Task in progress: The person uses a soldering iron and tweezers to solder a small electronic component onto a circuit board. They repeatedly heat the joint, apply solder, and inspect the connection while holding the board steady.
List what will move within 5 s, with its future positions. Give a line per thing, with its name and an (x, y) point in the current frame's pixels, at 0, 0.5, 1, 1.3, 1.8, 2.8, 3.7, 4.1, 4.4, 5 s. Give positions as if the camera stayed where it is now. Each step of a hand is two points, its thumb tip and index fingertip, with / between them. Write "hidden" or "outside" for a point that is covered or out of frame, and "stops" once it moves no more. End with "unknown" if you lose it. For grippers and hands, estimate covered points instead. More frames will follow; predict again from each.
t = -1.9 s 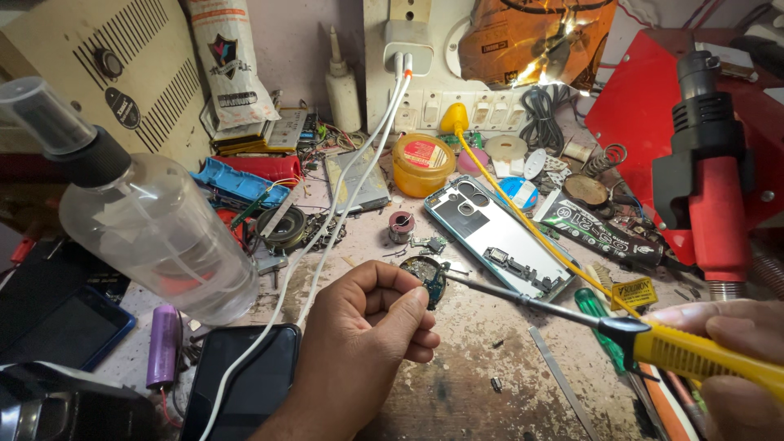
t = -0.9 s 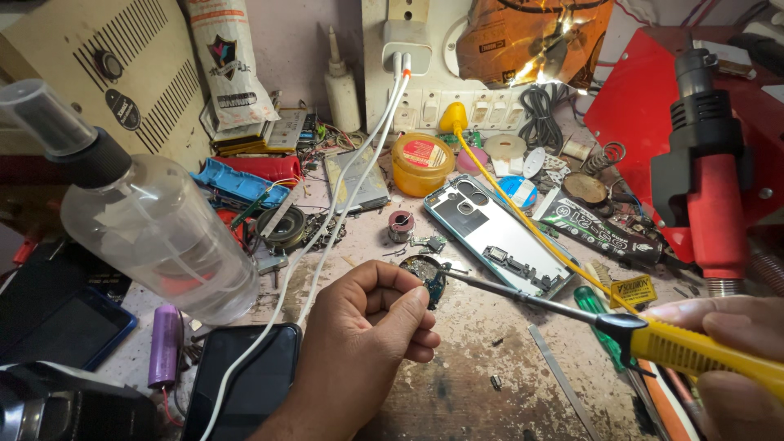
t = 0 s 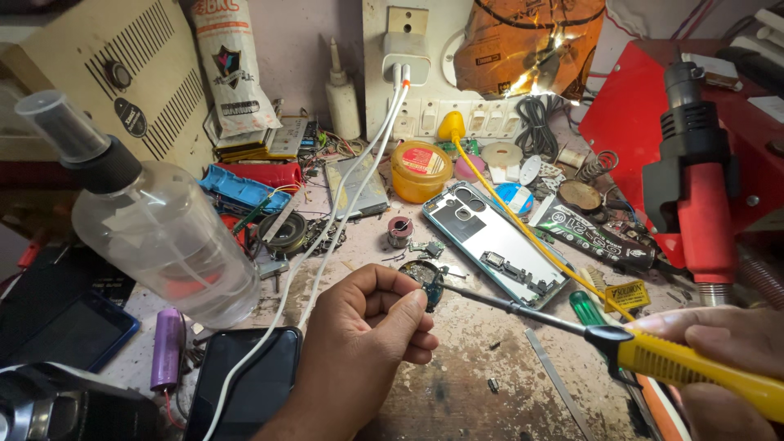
yellow soldering iron: (635, 350) (635, 346) (714, 295) outside outside (641, 180) stops
small blue circuit board: (432, 292) (432, 292) (432, 286) (430, 274) (450, 283) (473, 301) (447, 380) stops
tiny metal connector: (492, 385) (492, 385) (492, 385) (492, 385) (492, 385) (492, 385) (489, 341) (488, 323) (492, 330) (494, 342)
left hand: (420, 295)/(420, 302) (421, 298)/(421, 300) (417, 288)/(418, 291) (420, 276)/(416, 266) (437, 286)/(439, 281) (458, 301)/(457, 299) (442, 296)/(446, 286) (475, 324)/(475, 308) (471, 327)/(478, 316) (479, 338)/(494, 317)
right hand: (686, 316)/(670, 321) (692, 310)/(675, 315) (739, 287)/(713, 286) outside/(780, 233) outside (574, 228)/(645, 181) (493, 353)/(488, 336) (505, 306)/(492, 295) (508, 324)/(497, 304) (509, 330)/(504, 296)

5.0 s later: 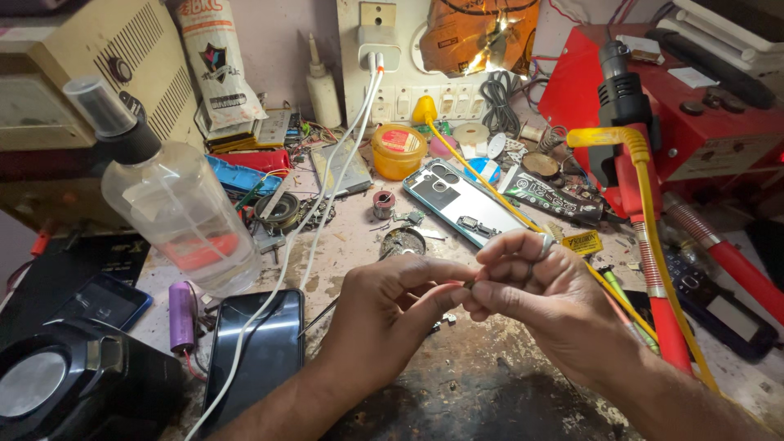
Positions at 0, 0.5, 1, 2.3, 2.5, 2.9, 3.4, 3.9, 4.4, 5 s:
tiny metal connector: (469, 283) (467, 282) hidden (426, 251) (433, 259) (440, 266) stops
flat metal file: (534, 330) (534, 330) (534, 330) (523, 214) (528, 211) (510, 227) (509, 235) (509, 236) (504, 233) (502, 237)
left hand: (460, 293)/(472, 275) (456, 290)/(464, 285) (419, 260)/(413, 261) (423, 260)/(428, 255) (426, 265)/(430, 257) (430, 272)/(439, 266) (433, 272)/(436, 263) (432, 271)/(434, 256) stops
right hand: (487, 288)/(481, 261) (478, 295)/(472, 275) (561, 309)/(562, 299) (514, 222)/(503, 225) (511, 226)/(511, 208) (500, 244)/(504, 222) (490, 248)/(497, 228) (490, 248)/(498, 229) (488, 246)/(492, 231) (484, 250)/(489, 234)

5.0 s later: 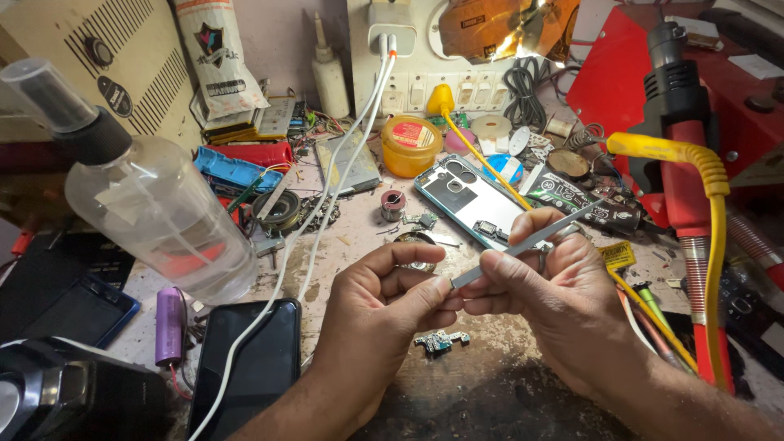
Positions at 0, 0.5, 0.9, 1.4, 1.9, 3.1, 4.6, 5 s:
flat metal file: (524, 246) (525, 246) (528, 245) (528, 243) (528, 242) (528, 244) (559, 358) (559, 358)
left hand: (441, 281)/(442, 258) (444, 283)/(446, 259) (442, 281)/(441, 254) (446, 293)/(444, 258) (445, 291)/(445, 255) (439, 282)/(443, 256) (413, 300)/(414, 286) (409, 288)/(411, 272)
right hand: (502, 256)/(508, 238) (502, 257)/(511, 236) (503, 256)/(513, 238) (498, 256)/(508, 242) (499, 256)/(508, 240) (498, 257)/(509, 240) (541, 281)/(545, 279) (525, 256)/(529, 244)

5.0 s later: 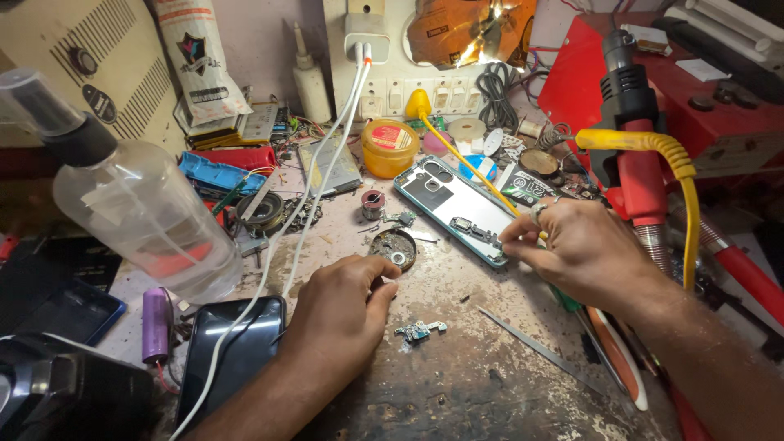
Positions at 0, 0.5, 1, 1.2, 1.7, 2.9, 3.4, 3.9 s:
left hand: (393, 286)/(394, 271) (398, 279)/(398, 268) (398, 269)/(397, 259) (400, 265)/(399, 255) (395, 254)/(396, 246) (402, 260)/(400, 251) (392, 252)/(396, 244) (396, 262)/(396, 252)
right hand: (504, 252)/(508, 241) (505, 255)/(510, 253) (520, 228)/(534, 236) (550, 257)/(557, 252) (535, 253)/(540, 247) (559, 260)/(555, 250) (492, 219)/(497, 212) (496, 220)/(505, 217)

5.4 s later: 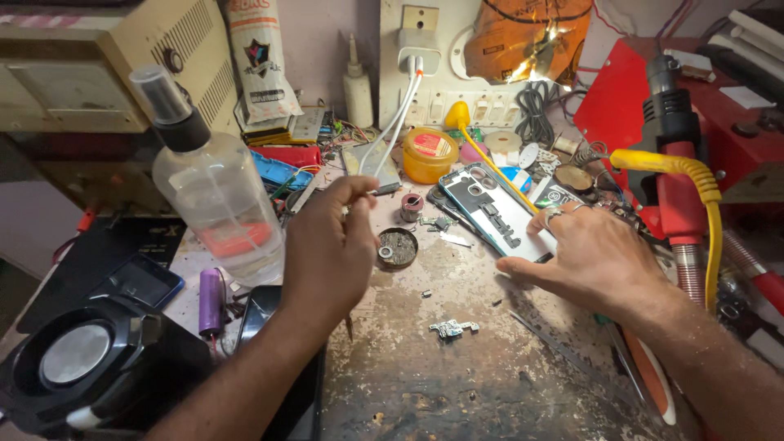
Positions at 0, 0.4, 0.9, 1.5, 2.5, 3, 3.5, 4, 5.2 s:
small blue circuit board: (453, 330) (453, 330) (453, 330) (453, 330) (453, 330) (453, 330) (453, 330) (457, 333) (505, 322)
phone back cover: (492, 214) (498, 211) (486, 221) (395, 259) (371, 228) (362, 233) stops
opened phone body with battery: (456, 214) (456, 214) (456, 214) (456, 214) (456, 214) (487, 214) (487, 215) (487, 215) (503, 197)
white charging cables: (365, 172) (357, 194) (357, 199) (338, 160) (340, 211) stops
left hand: (369, 206)/(374, 192) (399, 232)/(397, 220) (416, 271)/(388, 218) (342, 160)/(364, 189) (442, 309)/(446, 288) (426, 293)/(424, 283) (437, 306)/(439, 289) (449, 342)/(437, 325) (492, 313)/(484, 319)
right hand: (505, 273)/(536, 237) (510, 268)/(539, 235) (521, 280)/(539, 281) (402, 318)/(421, 315) (536, 248)/(535, 232) (538, 245)/(534, 243) (519, 248)/(518, 235) (502, 279)/(513, 252) (513, 216)/(546, 186)

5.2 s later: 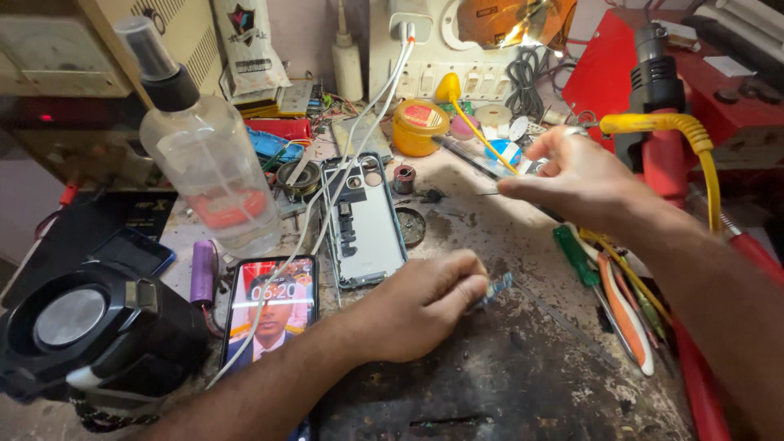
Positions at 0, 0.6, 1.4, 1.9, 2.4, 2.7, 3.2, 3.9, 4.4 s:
small blue circuit board: (495, 290) (429, 198) (440, 242) (448, 269) (462, 277) (472, 273) (483, 270) (491, 267) (489, 272)
opened phone body with battery: (492, 172) (532, 376) (492, 228) stops
left hand: (483, 283)/(475, 290) (418, 196)/(422, 201) (449, 259)/(437, 255) (439, 284)/(440, 216) (453, 289)/(451, 216) (465, 282)/(457, 203) (486, 291)/(461, 194) (466, 261)/(480, 253) (458, 259)/(476, 259)
right hand: (503, 190)/(534, 161) (565, 412)/(567, 330) (495, 300)/(492, 278) (466, 326)/(467, 314) (499, 295)/(499, 274) (507, 300)/(502, 280) (523, 296)/(521, 275) (532, 282)/(525, 270) (531, 281)/(522, 261)

